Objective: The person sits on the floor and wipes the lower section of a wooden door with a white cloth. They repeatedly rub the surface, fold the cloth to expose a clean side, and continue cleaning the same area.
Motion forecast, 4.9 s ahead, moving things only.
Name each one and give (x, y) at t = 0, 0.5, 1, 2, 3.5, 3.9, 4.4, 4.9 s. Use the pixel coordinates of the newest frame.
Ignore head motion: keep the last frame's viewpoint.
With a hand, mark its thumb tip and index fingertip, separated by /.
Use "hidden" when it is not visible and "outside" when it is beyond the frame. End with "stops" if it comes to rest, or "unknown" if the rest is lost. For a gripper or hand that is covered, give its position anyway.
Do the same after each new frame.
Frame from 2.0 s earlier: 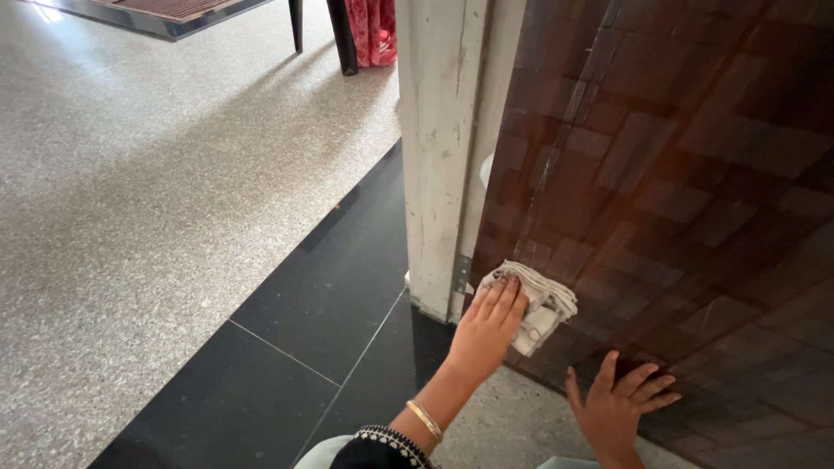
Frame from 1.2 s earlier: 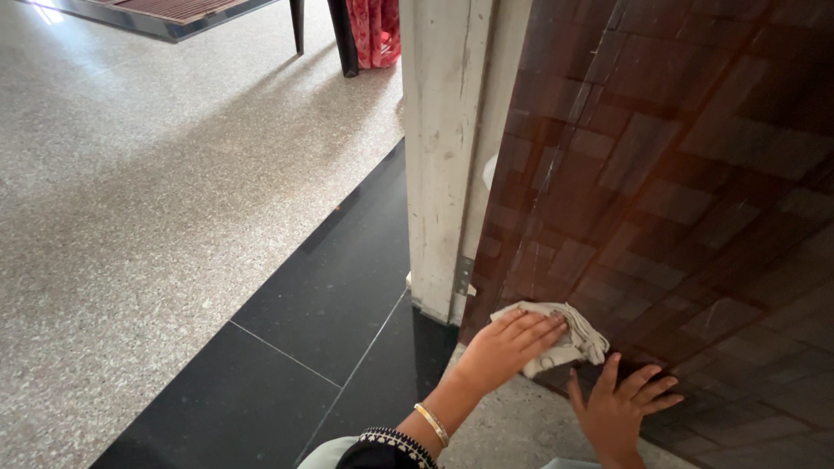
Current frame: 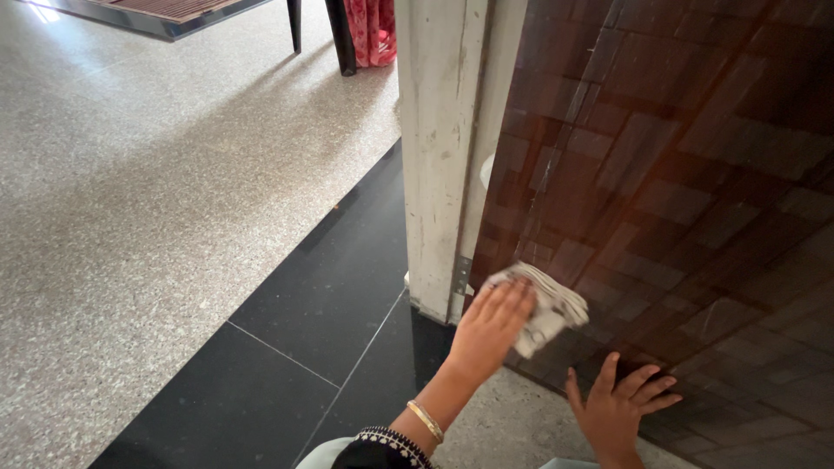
white cleaning cloth: (537, 306) (555, 323) (573, 324) (773, 394) (649, 379) (543, 359) (540, 379) (748, 381)
left hand: (501, 327)/(530, 289) (530, 340)/(553, 306) (528, 356)/(548, 314) (492, 296)/(461, 257) (493, 299)/(470, 277) (495, 299)/(470, 276) (487, 304)/(469, 285) (453, 293)/(474, 287)
right hand: (568, 377)/(618, 355) (569, 377)/(619, 353) (523, 366)/(539, 327) (716, 384)/(796, 381) (592, 372)/(630, 361) (530, 386)/(512, 353) (546, 410)/(524, 378) (719, 411)/(696, 369)

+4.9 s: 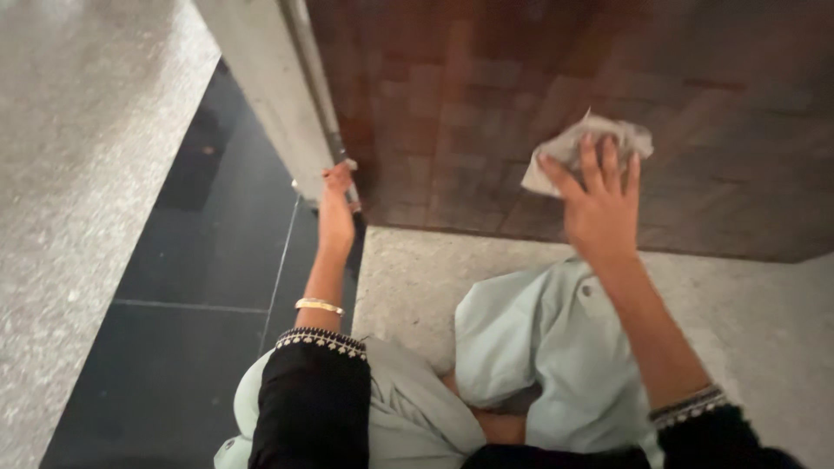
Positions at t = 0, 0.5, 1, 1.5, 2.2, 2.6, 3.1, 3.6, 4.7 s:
white cleaning cloth: (586, 154) outside (467, 90) outside hidden outside outside outside outside
left hand: (323, 175)/(347, 162) (327, 168)/(335, 162) (347, 149)/(334, 151) (350, 173)/(324, 162) (343, 184)/(322, 149) (339, 172)/(296, 147) (352, 173)/(301, 146) (348, 176)/(314, 160) (351, 172)/(313, 151)
right hand: (570, 189)/(547, 161) (525, 22)/outside (482, 157)/(449, 127) outside unknown

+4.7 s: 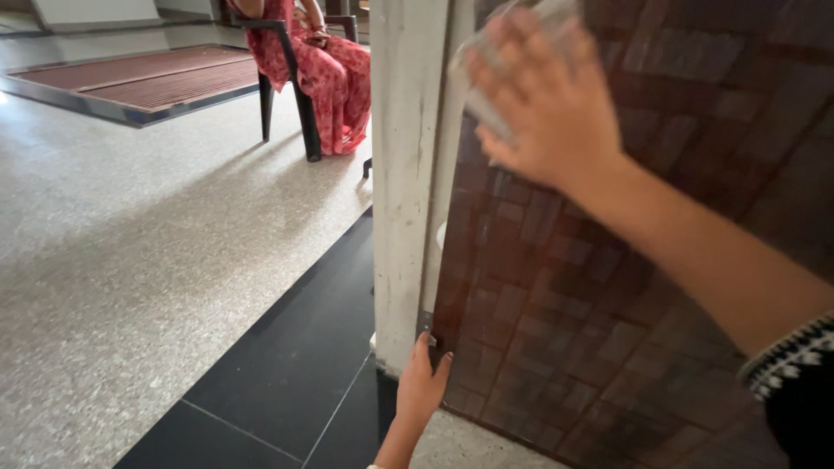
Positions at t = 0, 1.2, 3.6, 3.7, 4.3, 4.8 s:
white cleaning cloth: (515, 63) hidden (647, 94) (618, 128) (505, 260) (541, 100)

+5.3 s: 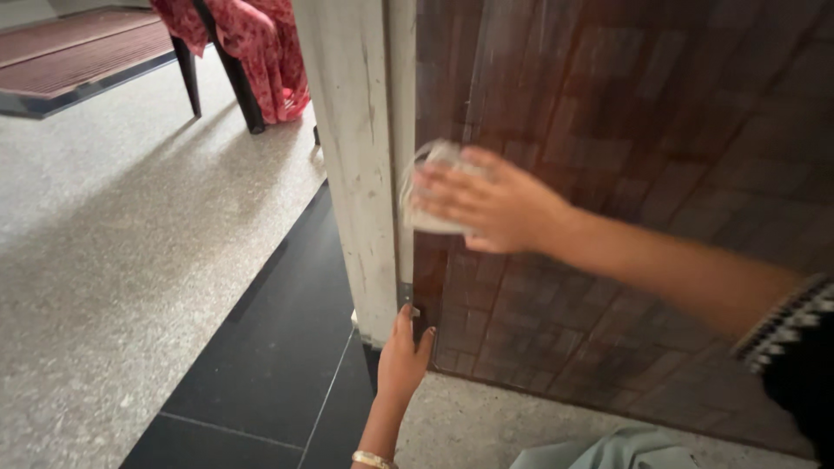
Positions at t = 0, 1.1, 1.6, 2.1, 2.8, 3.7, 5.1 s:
white cleaning cloth: (443, 189) (537, 203) (725, 227) (738, 232) (715, 196) (670, 306) (693, 341)
left hand: (430, 330)/(407, 304) (530, 349)/(503, 303) (766, 320)/(732, 243) (773, 292)/(778, 237) (725, 240)/(758, 201) (674, 329)/(708, 304) (700, 359)/(715, 332)
right hand: (466, 241)/(413, 195) (536, 253)/(521, 205) (656, 254)/(702, 213) (578, 351)/(613, 319) (612, 366)/(663, 357) (612, 370)/(673, 372) (633, 350)/(674, 348)

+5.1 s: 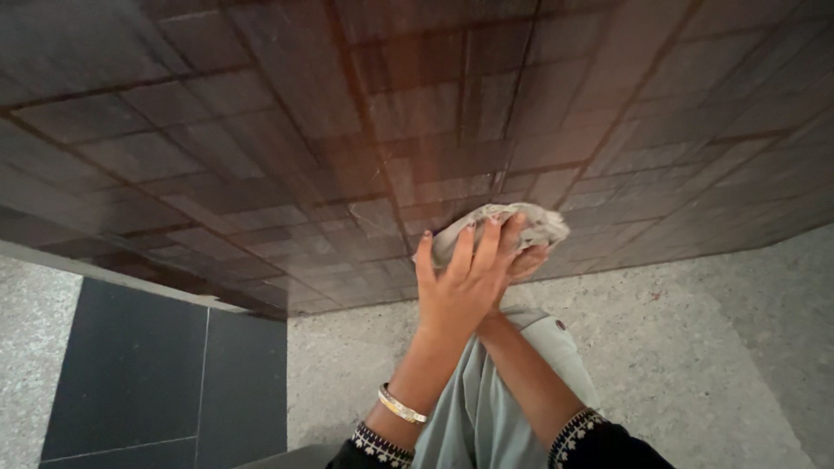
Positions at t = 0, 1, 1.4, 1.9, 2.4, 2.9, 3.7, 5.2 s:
white cleaning cloth: (495, 232) (421, 263) (289, 285) (340, 292) (385, 293) (360, 304) (348, 358) (352, 349)
left hand: (508, 248)/(514, 214) (438, 280)/(465, 258) (325, 293)/(309, 269) (351, 301)/(367, 280) (390, 305)/(411, 283) (351, 306)/(352, 286) (340, 355)/(342, 328) (328, 353)/(336, 326)
right hand: (472, 238)/(507, 224) (463, 268)/(521, 251) (463, 270)/(522, 252) (555, 260)/(585, 262) (565, 254)/(595, 258) (574, 255)/(605, 262) (375, 362)/(382, 327) (353, 418)/(341, 413)

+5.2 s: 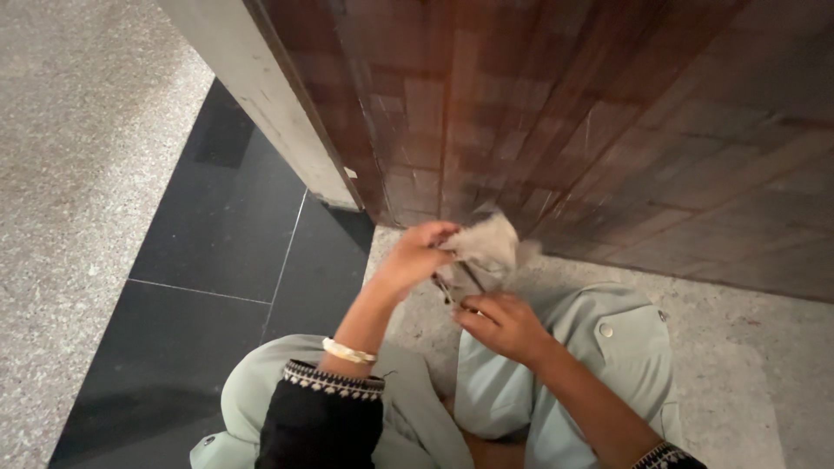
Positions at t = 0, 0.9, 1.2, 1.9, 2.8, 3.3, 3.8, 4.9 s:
white cleaning cloth: (480, 258) (474, 261) (477, 264) (479, 250) (473, 257) (474, 261) (447, 255) (448, 234)
left hand: (451, 255)/(462, 234) (442, 230)/(450, 215) (445, 229)/(457, 214) (470, 246)/(467, 241) (455, 244)/(459, 231) (454, 236)/(451, 222) (448, 221)/(446, 206) (409, 193)/(411, 198)
right hand: (466, 321)/(461, 312) (510, 260)/(504, 273) (516, 255)/(506, 259) (494, 268)/(494, 262) (510, 263)/(507, 262) (485, 278)/(498, 261) (492, 267)/(496, 265) (517, 256)/(521, 247)

